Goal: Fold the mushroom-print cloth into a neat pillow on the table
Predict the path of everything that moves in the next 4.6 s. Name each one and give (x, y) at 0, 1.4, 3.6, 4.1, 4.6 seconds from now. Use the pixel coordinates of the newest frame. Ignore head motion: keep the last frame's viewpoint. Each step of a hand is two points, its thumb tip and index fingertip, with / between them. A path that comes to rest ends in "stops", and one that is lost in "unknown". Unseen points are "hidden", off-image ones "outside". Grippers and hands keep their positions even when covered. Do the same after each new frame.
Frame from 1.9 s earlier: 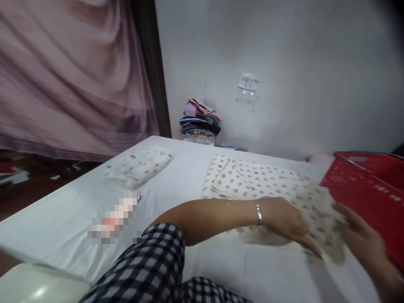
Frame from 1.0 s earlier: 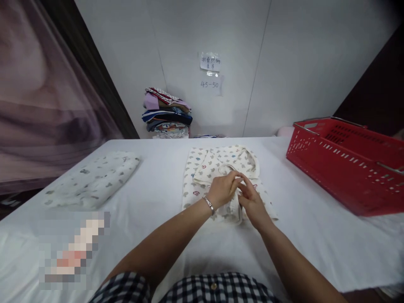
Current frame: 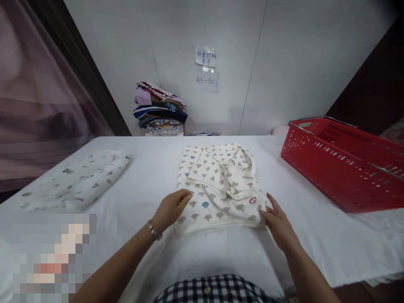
mushroom-print cloth: (220, 187) (214, 187) (218, 212) (220, 119) (189, 165)
left hand: (190, 196)/(191, 199) (175, 222)/(174, 210) (101, 256)/(126, 222) (48, 3)/(39, 18) (119, 194)/(125, 192)
right hand: (260, 209)/(266, 194) (271, 176)/(277, 161) unknown

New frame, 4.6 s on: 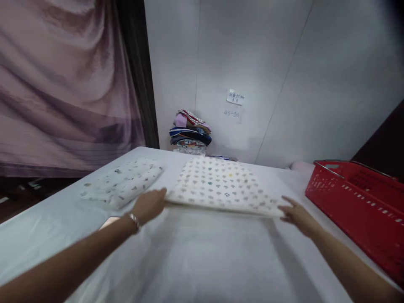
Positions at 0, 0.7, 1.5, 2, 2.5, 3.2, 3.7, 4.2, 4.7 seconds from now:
mushroom-print cloth: (220, 185) (219, 213) (213, 222) (224, 160) (231, 159) (216, 212) (218, 222) (215, 224) (215, 224)
left hand: (160, 199)/(163, 198) (140, 256)/(148, 243) unknown
right hand: (279, 207)/(281, 197) (286, 253)/(290, 239) (292, 255)/(296, 263) (291, 145)/(290, 146) (290, 174)/(291, 173) (285, 257)/(290, 265) (287, 273)/(292, 275) (273, 255)/(275, 238) (251, 240)/(250, 226)

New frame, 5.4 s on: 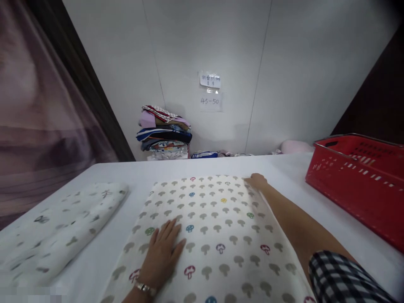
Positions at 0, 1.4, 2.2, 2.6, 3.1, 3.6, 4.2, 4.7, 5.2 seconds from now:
mushroom-print cloth: (205, 236) (207, 237) (209, 237) (209, 238) (208, 236) (208, 239) (208, 242) (203, 247) (203, 267)
left hand: (182, 241)/(181, 226) (181, 240)/(181, 227) (182, 241)/(181, 228) (182, 239)/(181, 227) (182, 239)/(181, 227) (182, 239)/(181, 227) (189, 284)/(189, 262) outside outside
right hand: (246, 179)/(249, 181) (253, 178)/(254, 177) (250, 178)/(249, 173) (236, 218)/(232, 199) (252, 176)/(251, 177) unknown

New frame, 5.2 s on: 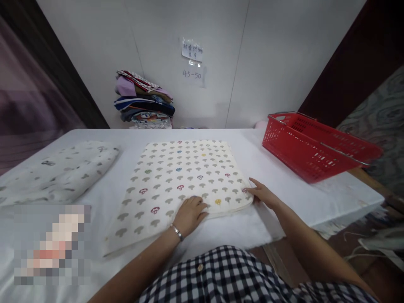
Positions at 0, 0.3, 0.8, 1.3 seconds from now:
left hand: (207, 214)/(208, 209) (208, 218)/(210, 207) (206, 214)/(207, 210) (200, 221)/(205, 216)

